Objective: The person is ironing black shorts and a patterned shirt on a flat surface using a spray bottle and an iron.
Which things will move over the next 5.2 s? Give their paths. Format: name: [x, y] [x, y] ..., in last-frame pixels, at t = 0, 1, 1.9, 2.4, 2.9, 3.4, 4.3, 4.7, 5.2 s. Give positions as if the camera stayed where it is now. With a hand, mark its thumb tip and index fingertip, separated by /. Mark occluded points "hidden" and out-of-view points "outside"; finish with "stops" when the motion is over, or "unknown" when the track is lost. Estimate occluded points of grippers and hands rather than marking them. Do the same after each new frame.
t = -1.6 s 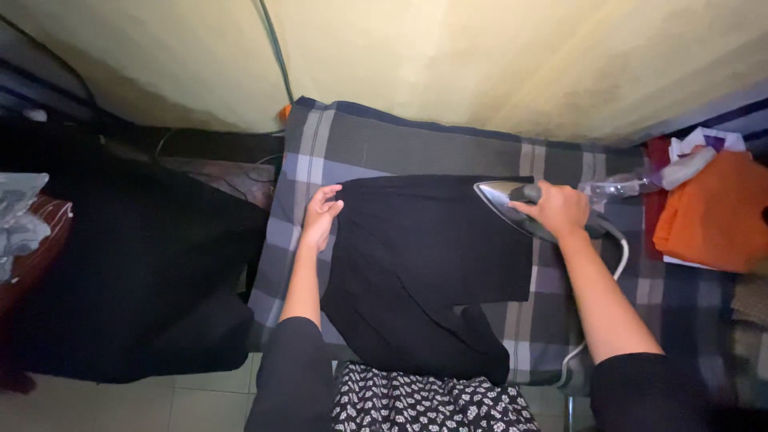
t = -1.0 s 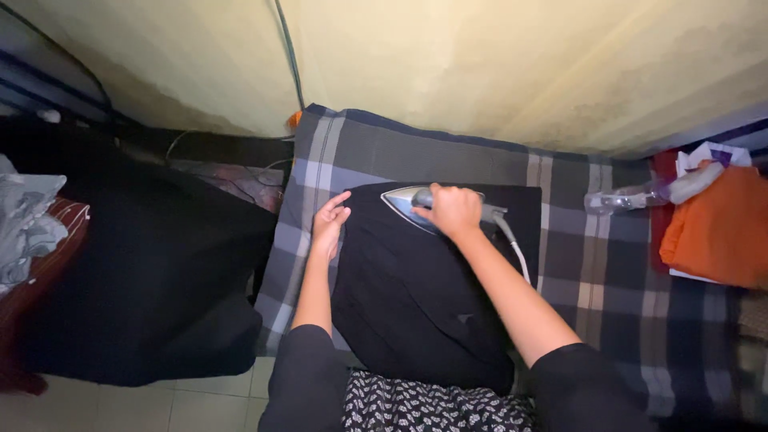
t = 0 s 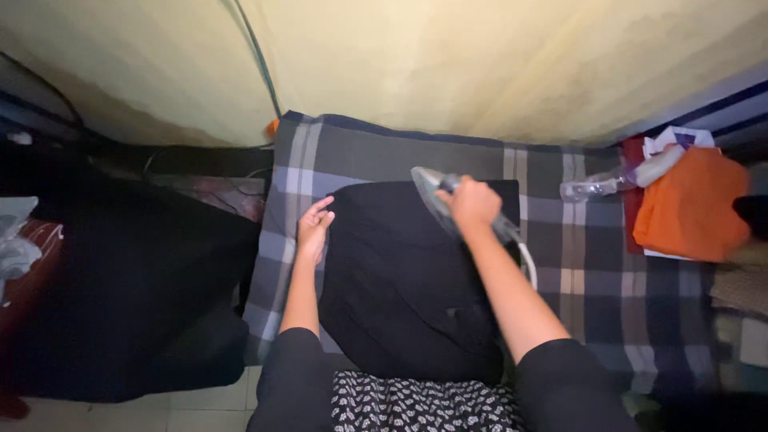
grey electric iron: [456, 206] [411, 232] [431, 224] [495, 231] [408, 250] [389, 239] [461, 209] [397, 211] [529, 228]
left hand: [336, 213]/[333, 196] [331, 211]/[330, 210] [333, 211]/[330, 213] [339, 221]/[335, 226] [337, 222]/[333, 225] [331, 219]/[323, 217] [346, 220]/[338, 225] [343, 219]/[338, 218] [343, 220]/[338, 219]
right hand: [436, 195]/[464, 193] [396, 236]/[417, 221] [425, 218]/[453, 208] [487, 225]/[518, 214] [399, 261]/[420, 246] [377, 246]/[396, 227] [447, 200]/[477, 191] [382, 207]/[408, 196] [513, 202]/[541, 208]

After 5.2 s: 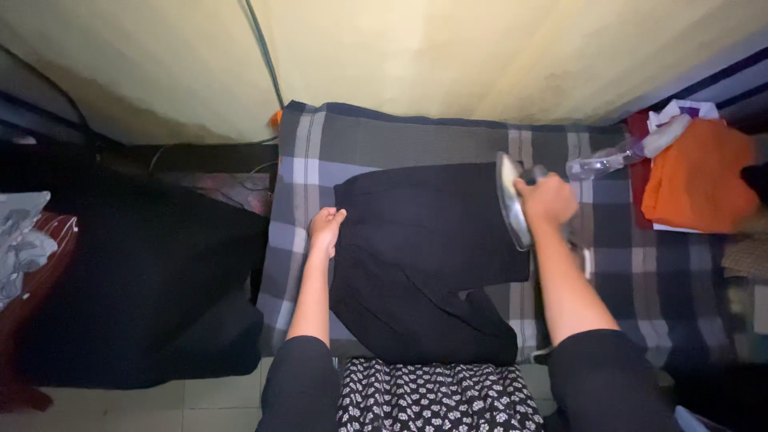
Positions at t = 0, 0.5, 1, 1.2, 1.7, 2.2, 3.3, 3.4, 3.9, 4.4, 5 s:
grey electric iron: [528, 204] [595, 228] [595, 228] [595, 228] [595, 228] [595, 228] [595, 228] [595, 228] [557, 205] [462, 245] [458, 185]
black shorts: [425, 257] [432, 251] [445, 272] [446, 272] [525, 119] [453, 191] [438, 207] [438, 205] [418, 191] stops
left hand: [345, 209]/[341, 208] [363, 215]/[354, 204] [395, 233]/[400, 217] [400, 223]/[405, 207] [457, 134]/[488, 125] [350, 231]/[366, 231] [348, 242]/[354, 220] [345, 238]/[349, 216] [345, 193]/[343, 194] [339, 193]/[324, 183] [340, 193]/[331, 184]
right hand: [514, 183]/[544, 188] [511, 206]/[540, 174] [451, 237]/[445, 212] [435, 281]/[453, 256] [547, 145]/[570, 119] [485, 256]/[488, 233] [483, 289]/[475, 259] [490, 274]/[490, 248] [553, 183]/[568, 169] [442, 253]/[456, 233] [448, 199]/[468, 182]

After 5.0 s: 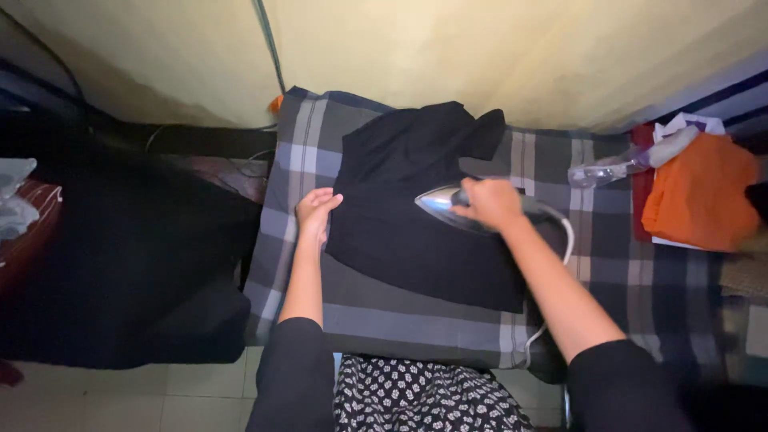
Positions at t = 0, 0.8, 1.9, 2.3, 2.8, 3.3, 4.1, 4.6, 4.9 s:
grey electric iron: [468, 204] [393, 207] [497, 258] [456, 248] [400, 227] [509, 230] [509, 286] [442, 276] [389, 255]
left hand: [341, 197]/[332, 188] [337, 198]/[327, 187] [341, 198]/[335, 200] [345, 204]/[336, 200] [343, 206]/[336, 202] [331, 204]/[324, 203] [332, 215]/[323, 214] stops
right hand: [452, 212]/[473, 195] [376, 207]/[394, 192] [474, 259]/[493, 243] [434, 246]/[453, 234] [377, 225]/[392, 214] [487, 210]/[514, 208] [484, 282]/[507, 272] [422, 276]/[443, 264] [369, 256]/[384, 243]

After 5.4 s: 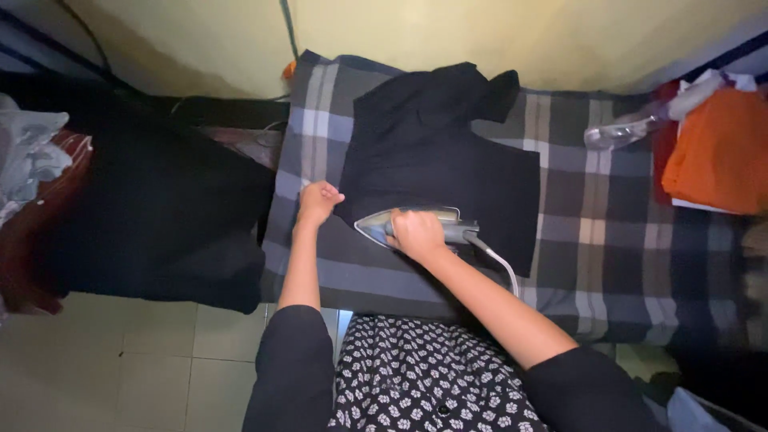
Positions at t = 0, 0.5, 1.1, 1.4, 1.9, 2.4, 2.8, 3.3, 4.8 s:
grey electric iron: [408, 228] [519, 255] [428, 202] [463, 182] [591, 204] stops
black shorts: [434, 170] [434, 170] [434, 170] [434, 170] [434, 170] [430, 172] [427, 191] [426, 224] [418, 229]
left hand: [345, 197]/[336, 195] [341, 192]/[336, 192] [342, 189]/[332, 189] [339, 189]/[329, 189] [343, 184]/[331, 186] [338, 180]/[337, 157] [334, 220]/[355, 196] [343, 223]/[334, 215] [330, 178]/[325, 177]
right hand: [388, 239]/[401, 222] [501, 252]/[529, 246] [404, 205]/[424, 192] [442, 177]/[466, 167] [566, 181]/[609, 166] [498, 205]/[490, 181] [498, 240]/[502, 237] [494, 207]/[500, 210] [480, 111]/[493, 105]

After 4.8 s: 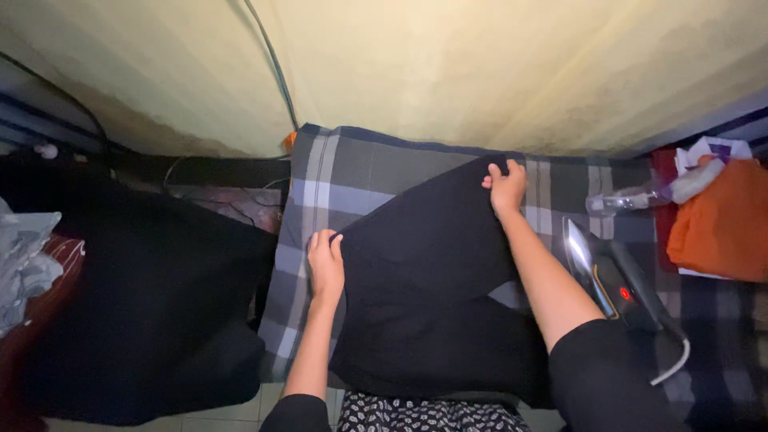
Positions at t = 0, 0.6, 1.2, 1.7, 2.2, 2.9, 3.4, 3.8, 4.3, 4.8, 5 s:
grey electric iron: [607, 276] [607, 276] [597, 269] [479, 269] [499, 251] [401, 267] [421, 271] [525, 248] [416, 248] [406, 210] [376, 227]
left hand: [340, 235]/[335, 234] [358, 269]/[336, 267] [356, 266]/[338, 268] [356, 268]/[336, 259] [352, 272]/[342, 269] [336, 257]/[326, 254] [335, 249]/[326, 246] [334, 248]/[328, 242] [328, 248]/[323, 244] [327, 248]/[319, 240] [326, 247]/[318, 240]
right hand: [489, 163]/[502, 157] [525, 221]/[536, 196] [580, 243]/[611, 238] [458, 275]/[473, 251] [482, 256]/[495, 230] [382, 271]/[399, 254] [406, 281]/[420, 262] [508, 252]/[526, 228] [405, 258]/[418, 237] [395, 208]/[416, 195] [364, 226]/[384, 214]

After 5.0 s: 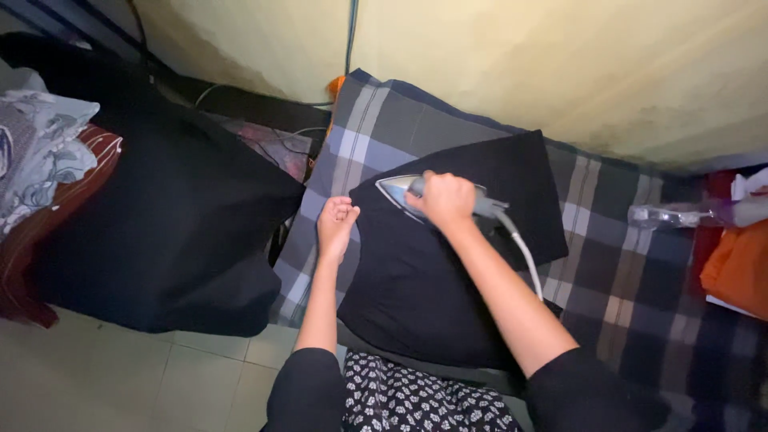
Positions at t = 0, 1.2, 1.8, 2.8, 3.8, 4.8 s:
grey electric iron: [430, 198] [562, 177] [554, 255] [622, 280] [640, 292] [640, 292]
black shorts: [442, 262] [442, 262] [442, 262] [442, 262] [476, 270] [483, 220]
left hand: [358, 209]/[350, 200] [351, 201]/[340, 187] [355, 204]/[343, 191] [372, 243]/[353, 224] [393, 255]/[394, 230] [403, 254]/[400, 254]
right hand: [408, 195]/[431, 187] [546, 146]/[574, 156] [530, 246]/[561, 238] [601, 251]/[637, 259] [549, 278]/[556, 269] [535, 286]/[538, 270]

